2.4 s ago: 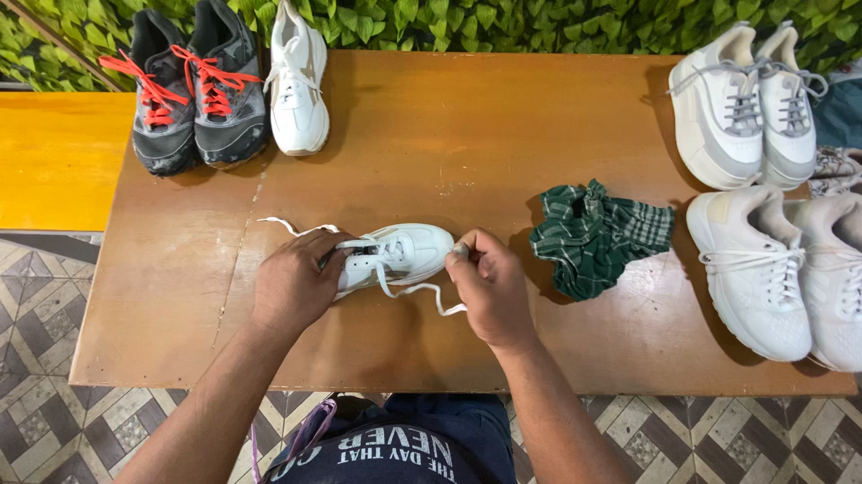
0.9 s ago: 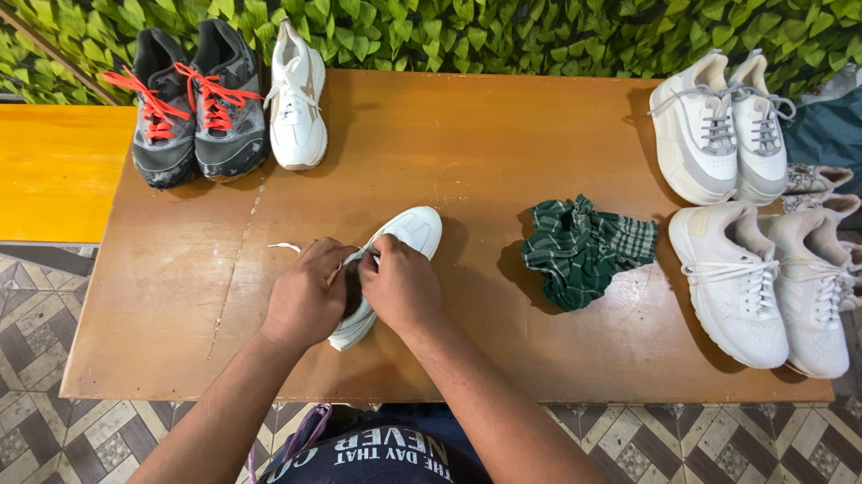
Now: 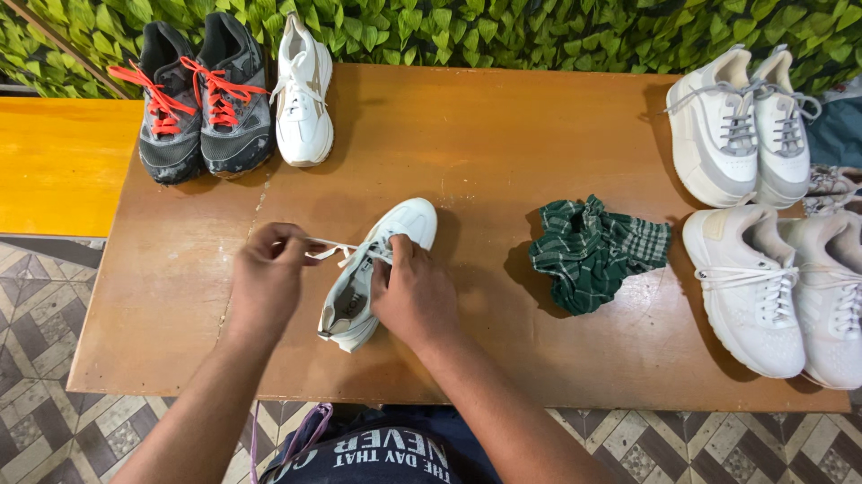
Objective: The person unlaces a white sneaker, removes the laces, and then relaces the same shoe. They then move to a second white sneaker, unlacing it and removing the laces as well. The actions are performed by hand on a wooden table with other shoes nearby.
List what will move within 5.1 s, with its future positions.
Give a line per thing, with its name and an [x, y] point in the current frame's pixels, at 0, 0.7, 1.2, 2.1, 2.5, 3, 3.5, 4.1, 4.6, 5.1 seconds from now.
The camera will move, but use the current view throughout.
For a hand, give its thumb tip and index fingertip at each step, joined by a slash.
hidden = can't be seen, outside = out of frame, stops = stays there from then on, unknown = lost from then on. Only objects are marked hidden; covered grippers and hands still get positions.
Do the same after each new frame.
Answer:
white sneaker with tan trim: [379, 272] [355, 261] [361, 248] [365, 279] [360, 296] [342, 300] [337, 305] [335, 309] stops
white shoelace: [349, 250] [278, 266] [279, 272] [321, 260] [366, 254] [360, 266] [326, 257] [319, 271] [322, 272] [300, 275]
left hand: [301, 238]/[306, 238] [98, 301]/[107, 316] [99, 348]/[116, 347] [354, 320]/[342, 291] [323, 326]/[326, 297] [324, 330]/[314, 310] [330, 334]/[317, 314] [332, 332]/[321, 307] stops
right hand: [374, 261]/[392, 243] [343, 291]/[368, 308] [361, 264]/[376, 287] [341, 247]/[351, 252] [399, 160]/[392, 171] [422, 169]/[413, 185] [275, 165]/[290, 161] [318, 263]/[332, 274] [309, 243]/[314, 250] [320, 279]/[326, 283]

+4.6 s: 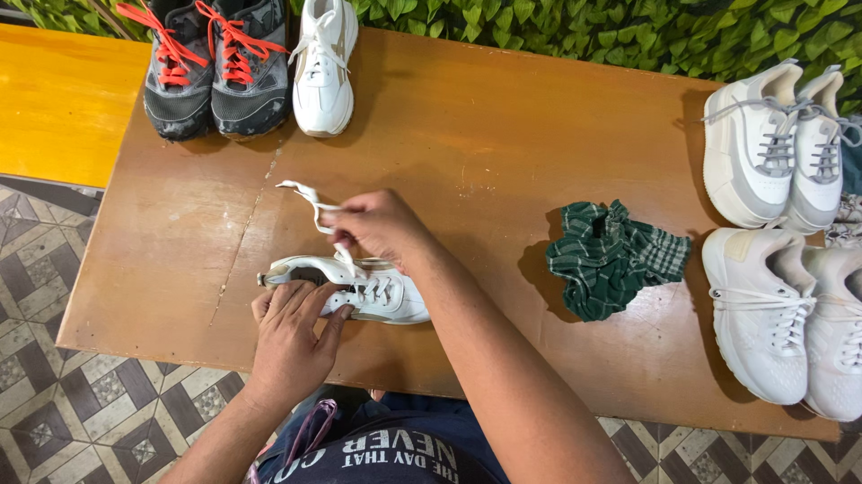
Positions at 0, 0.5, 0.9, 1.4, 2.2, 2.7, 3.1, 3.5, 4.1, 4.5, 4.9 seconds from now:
white sneaker with tan trim: [350, 292] [352, 293] [358, 291] [356, 290] [357, 295] [346, 290] [340, 286] [341, 289] [337, 296] stops
white shoelace: [339, 250] [315, 250] [361, 268] [358, 259] [385, 271] [353, 257] [334, 247] [333, 250] [325, 255] [318, 255] [315, 251]
left hand: [347, 313]/[336, 289] [347, 312]/[341, 290] [346, 315]/[345, 300] stops
right hand: [329, 218]/[332, 225] [334, 255]/[339, 260] [430, 235]/[436, 230] [447, 187]/[445, 216] [471, 162]/[468, 162] [375, 261]/[367, 261] [362, 282]/[362, 275] [362, 292]/[359, 285] [364, 304]/[356, 296] [353, 305]/[344, 291] [344, 304]/[339, 278]

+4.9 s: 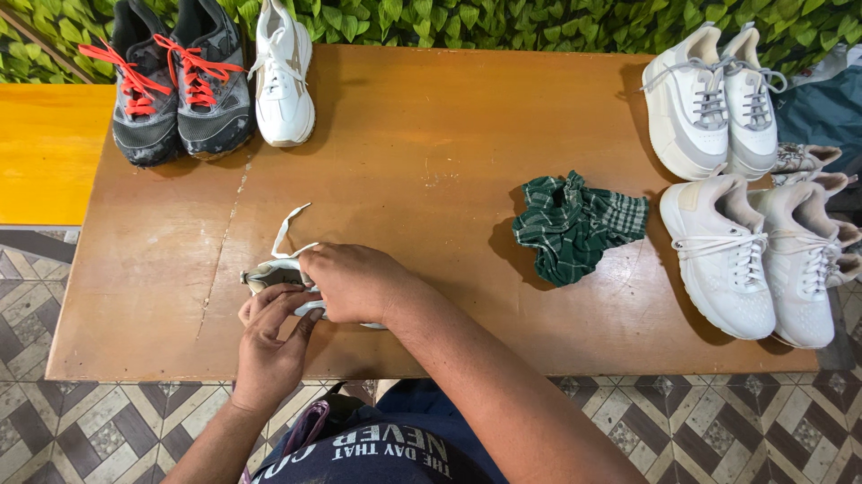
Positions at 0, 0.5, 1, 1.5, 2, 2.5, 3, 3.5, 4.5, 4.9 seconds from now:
white sneaker with tan trim: [312, 296] [314, 292] [325, 298] [327, 305] [323, 303] [348, 283] [371, 272] [377, 267] [392, 263] [388, 261]
white shoelace: [288, 250] [290, 254] [300, 255] [302, 260] [309, 260] [346, 254] [366, 248] [392, 293] [406, 269] [370, 240]
left hand: [320, 316]/[320, 298] [322, 317]/[317, 296] [319, 317]/[316, 305] [315, 325]/[312, 312] [316, 324]/[308, 305] [332, 308]/[326, 289] [340, 282]/[343, 263] [356, 271]/[351, 261] [357, 253]/[353, 249] [353, 249]/[349, 250]
right hand: [323, 301]/[315, 277] [333, 293]/[328, 285] [338, 296]/[331, 289] [333, 310]/[331, 303] [333, 311]/[322, 305] [347, 318]/[351, 293] [359, 294]/[358, 281] [484, 406]/[480, 413] [453, 265]/[447, 261] [373, 255]/[385, 248]

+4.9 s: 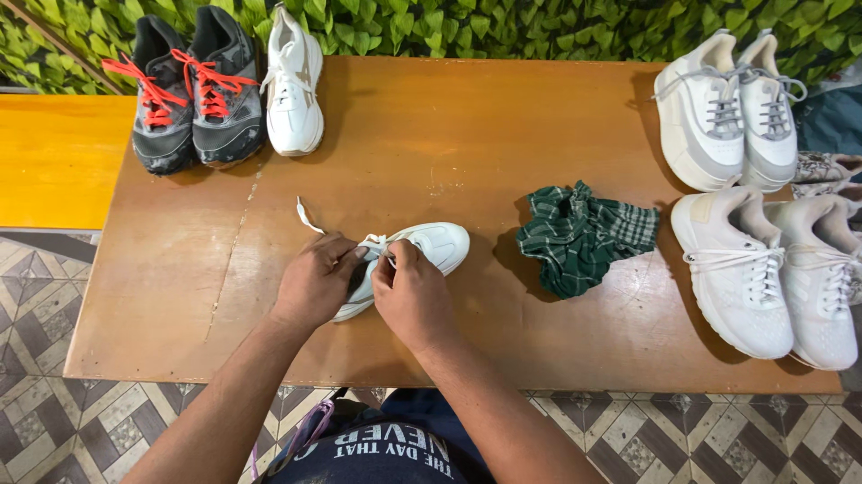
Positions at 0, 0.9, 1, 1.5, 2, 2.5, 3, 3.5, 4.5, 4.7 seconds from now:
left hand: [360, 253]/[357, 253] [361, 259]/[368, 250] [364, 260]/[371, 245] [370, 252]/[371, 238] [366, 256]/[370, 248] [367, 250]/[375, 253] [365, 251]/[372, 252] [359, 247]/[362, 248] [355, 241]/[366, 246] [347, 238]/[356, 245]
right hand: [379, 259]/[391, 253] [377, 263]/[389, 260] [377, 264]/[389, 263] [379, 271]/[390, 263] [376, 269]/[390, 263] [378, 266]/[389, 262] [375, 261]/[386, 257] [370, 258]/[383, 257] [349, 295]/[357, 284] [341, 321]/[357, 303]

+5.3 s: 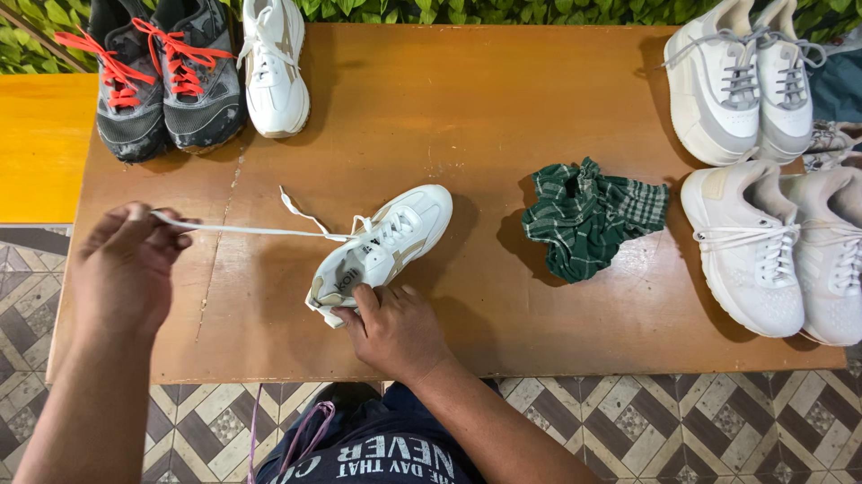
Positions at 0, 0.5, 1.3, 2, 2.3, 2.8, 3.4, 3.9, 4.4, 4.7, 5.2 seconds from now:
white sneaker with tan trim: [381, 251] [377, 257] [374, 289] [385, 291] [389, 296] [385, 296] [362, 291] [358, 297] [373, 310] stops
white shoelace: [317, 234] [331, 245] [362, 251] [404, 264] [405, 273] [380, 271] [356, 253] [349, 253] [369, 308] [372, 308] [368, 316]
left hand: [140, 209]/[146, 210] [216, 242]/[223, 241] [348, 306]/[352, 293] [348, 311]/[360, 298] [372, 307]/[364, 304] [366, 312]/[363, 300] [350, 325]/[349, 313] [346, 327]/[349, 313] [337, 308]/[341, 293] stops
right hand: [338, 315]/[360, 304] [335, 300]/[350, 279] [373, 236]/[380, 253] [489, 140]/[475, 145] [449, 179]/[437, 176] [385, 272]/[385, 269] [373, 301]/[360, 298] [367, 305]/[362, 301] [351, 297]/[354, 295] stops

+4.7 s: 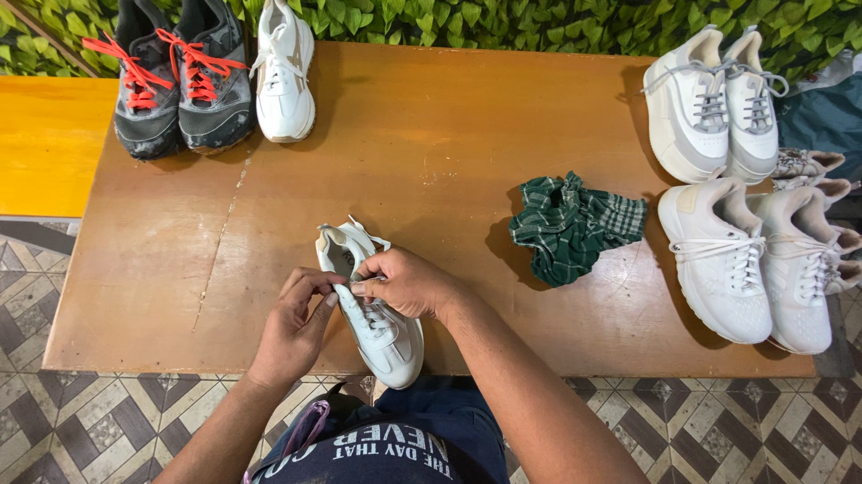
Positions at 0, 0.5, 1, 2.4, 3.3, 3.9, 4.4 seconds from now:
white sneaker with tan trim: [370, 305] [368, 306] [366, 308] [361, 295] [374, 269] [373, 296] [370, 284]
white shoelace: [368, 304] [364, 310] [359, 308] [361, 299] [307, 287] [364, 286] [359, 266]
left hand: [337, 300]/[343, 287] [337, 303]/[338, 287] [333, 305]/[332, 283] [325, 308]/[327, 286] [141, 337]/[148, 344] [351, 290]/[350, 266] [347, 266]/[350, 246]
right hand: [352, 290]/[352, 293] [350, 294]/[356, 292] [354, 296]/[357, 288] [350, 343]/[396, 275] [367, 304]/[414, 259] [391, 284]/[377, 252] [391, 270]/[383, 238]

